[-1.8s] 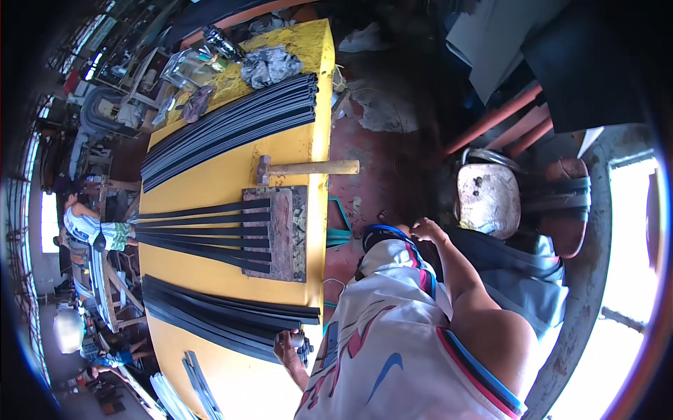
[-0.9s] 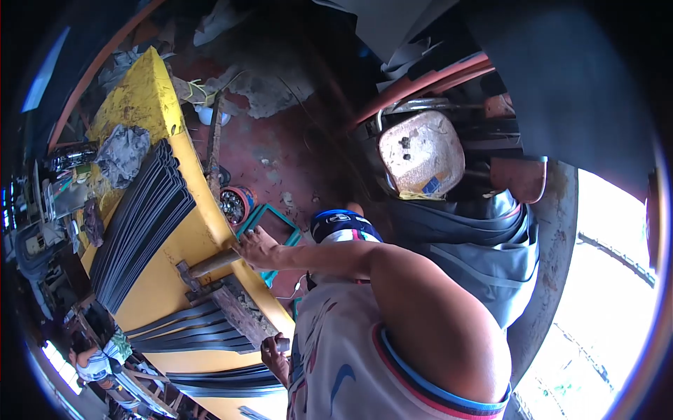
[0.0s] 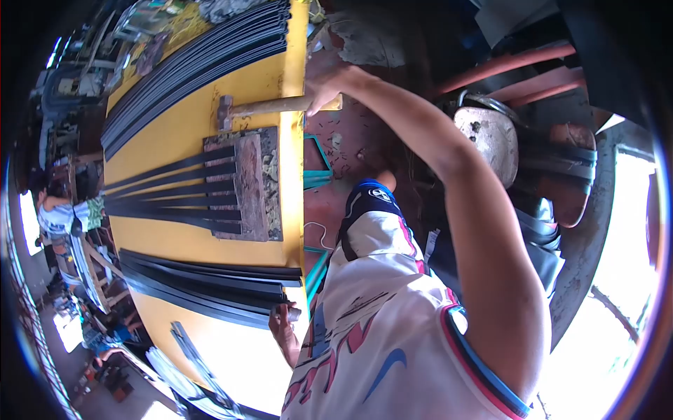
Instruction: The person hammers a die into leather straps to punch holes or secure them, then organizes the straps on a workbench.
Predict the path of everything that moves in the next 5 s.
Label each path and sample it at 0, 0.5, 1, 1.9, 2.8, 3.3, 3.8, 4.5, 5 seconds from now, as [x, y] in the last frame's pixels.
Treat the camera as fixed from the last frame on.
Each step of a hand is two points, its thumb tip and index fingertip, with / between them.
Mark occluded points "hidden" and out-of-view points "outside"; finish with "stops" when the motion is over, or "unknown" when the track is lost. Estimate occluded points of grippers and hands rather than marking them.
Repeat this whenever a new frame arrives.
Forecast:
wooden-handled hammer: [268, 106] [254, 115] [256, 111] [265, 111] [259, 115] [256, 117] [257, 115] [172, 276] [230, 262]
metal punch die: [293, 314] [285, 292] [366, 274] [235, 296] [221, 234] [221, 235] [221, 236] [229, 237] [232, 239]
left hand: [285, 306]/[285, 302] [285, 284]/[291, 281] [359, 269]/[363, 261] [230, 292]/[235, 284] [227, 231]/[226, 228] [228, 230]/[226, 228] [228, 231]/[225, 228] [237, 237]/[228, 233] [246, 235]/[234, 232]
right hand: [314, 117]/[313, 90] [278, 121]/[262, 96] [267, 115]/[263, 112] [261, 113]/[272, 108] [262, 119]/[272, 111] [259, 120]/[272, 112] [260, 119]/[274, 114] [191, 272]/[197, 249] [254, 258]/[255, 233]

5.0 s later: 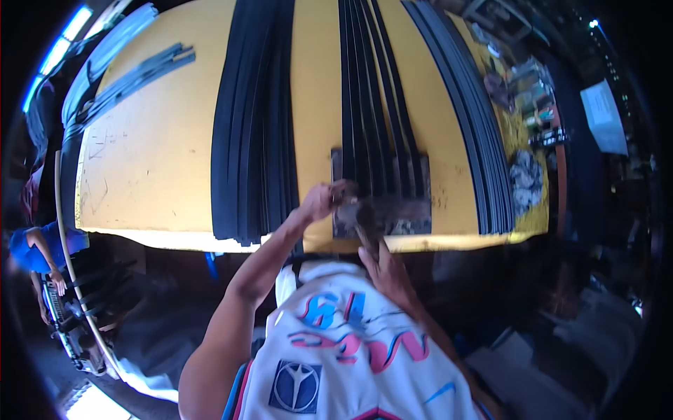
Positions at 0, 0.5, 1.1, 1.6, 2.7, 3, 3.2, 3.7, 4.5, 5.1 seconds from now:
wooden-handled hammer: [368, 239] [423, 241] [420, 248] [420, 251] [418, 252] [418, 253] [417, 252] [416, 253] [417, 255] [509, 242]
metal punch die: [345, 192] [365, 184] [369, 210] [368, 183] [367, 183] [367, 184] [367, 183] [368, 182] [368, 184] [369, 196]
left hand: [353, 214]/[352, 195] [372, 194]/[370, 189] [375, 222]/[371, 216] [376, 194]/[373, 188] [374, 193]/[372, 190] [375, 194]/[373, 189] [374, 192]/[373, 188] [374, 193]/[373, 189] [374, 195]/[372, 190] [372, 205]/[375, 189]
right hand: [363, 256]/[374, 244] [419, 253]/[424, 258] [416, 261]/[422, 266] [416, 264]/[422, 268] [414, 265]/[422, 269] [414, 263]/[422, 265] [414, 263]/[421, 263] [414, 264]/[421, 263] [412, 265]/[420, 261] [480, 242]/[472, 247]

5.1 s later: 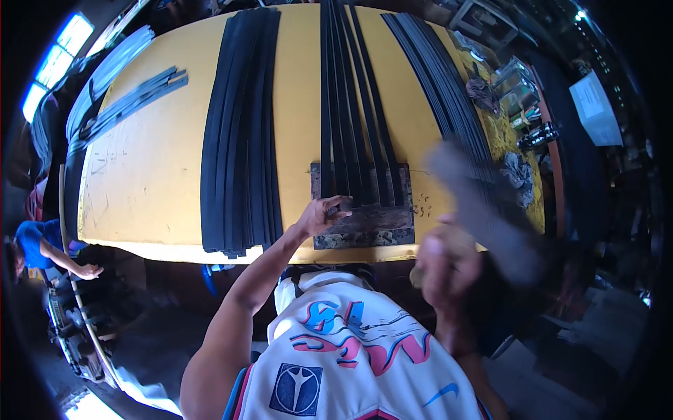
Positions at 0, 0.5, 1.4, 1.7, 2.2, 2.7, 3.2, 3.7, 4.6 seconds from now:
wooden-handled hammer: [468, 236] [394, 238] [414, 255] [412, 256] [411, 258] [407, 257] [523, 253] [414, 240] [418, 254]
metal punch die: [345, 207] [349, 206] [357, 192] [357, 191] [357, 192] [358, 193] [358, 204] [366, 200] [370, 188]
left hand: [348, 216]/[351, 200] [355, 214]/[353, 206] [364, 200]/[361, 195] [364, 201]/[364, 195] [365, 202]/[362, 195] [364, 202]/[364, 195] [361, 211]/[363, 195] [373, 206]/[371, 204] [377, 195]/[375, 191]
right hand: [432, 238]/[427, 245] [386, 249]/[398, 246] [409, 265]/[415, 272] [409, 267]/[414, 271] [407, 267]/[414, 276] [403, 269]/[412, 271] [469, 246]/[459, 252] [407, 252]/[415, 255] [414, 264]/[420, 271]

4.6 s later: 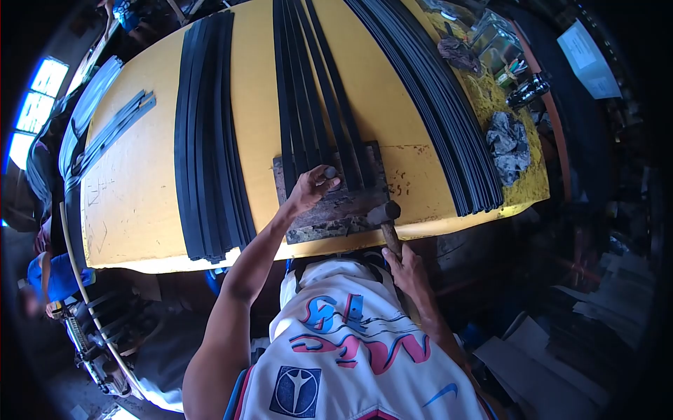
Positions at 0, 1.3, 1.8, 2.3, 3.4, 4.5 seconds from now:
wooden-handled hammer: [391, 238] [386, 225] [410, 240] [408, 247] [374, 206] [428, 239]
metal punch die: [330, 174] [343, 190] [350, 174] [351, 172] [348, 190] [367, 172]
left hand: [338, 181]/[337, 176] [348, 193]/[346, 192] [358, 179]/[357, 175] [358, 180]/[355, 174] [358, 200]/[357, 184] [373, 175]/[370, 170]
right hand: [386, 251]/[397, 257] [381, 241]/[392, 239] [405, 251]/[414, 256] [404, 257]/[412, 261] [370, 219]/[384, 221] [424, 248]/[429, 257]

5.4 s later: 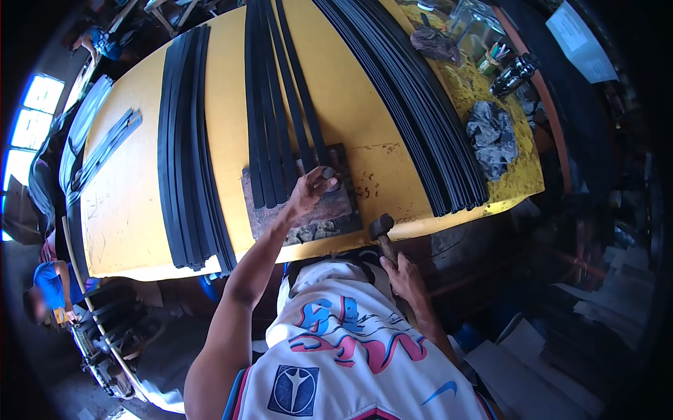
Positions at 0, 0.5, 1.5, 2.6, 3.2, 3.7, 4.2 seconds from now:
wooden-handled hammer: [388, 249] [383, 248] [376, 220] [401, 207] stops
metal punch die: [328, 176] [329, 177] [332, 192] [242, 234] [236, 228] [237, 234] [237, 234]
bunch of black leather straps: [277, 92] [277, 92] [277, 92] [277, 92] [264, 97] [263, 88] [265, 78]
left hand: [335, 182]/[334, 176] [335, 183]/[334, 177] [333, 192]/[334, 193] [244, 226]/[235, 220] [239, 224]/[229, 214] [262, 156]/[250, 152] [274, 137]/[276, 138]
right hand: [383, 259]/[395, 262] [379, 258]/[392, 261] [363, 231]/[378, 229] [317, 154]/[324, 145] [291, 150]/[307, 139] [273, 147]/[291, 148] [271, 149]/[285, 150]

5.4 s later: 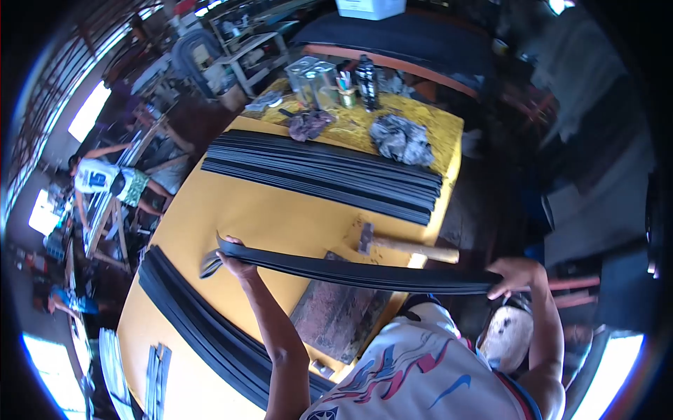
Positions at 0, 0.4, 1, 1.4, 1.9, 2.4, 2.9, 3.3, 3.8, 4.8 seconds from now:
bunch of black leather straps: [342, 273] [343, 206] [324, 186] [309, 187] stops
narrow bundle of black leather straps: [210, 320] [210, 320] [210, 320] [210, 320] [210, 320] [210, 320] [210, 320] [210, 320] [238, 336] [233, 341]
left hand: [214, 251]/[225, 238] [252, 165]/[253, 165] [279, 169]/[264, 175] [286, 170]/[270, 174] [318, 182]/[300, 182] [362, 195]/[349, 193] [291, 379]/[282, 376] [284, 419]/[280, 417] [294, 399]/[281, 398] [293, 398]/[276, 399]
right hand: [491, 299]/[491, 290] [493, 246]/[491, 239] [462, 215]/[465, 216] [394, 195]/[395, 195] [448, 204]/[452, 205] [424, 190]/[427, 196] [367, 263]/[365, 254] [286, 380]/[280, 356] [282, 375]/[285, 359] [269, 368]/[277, 367]

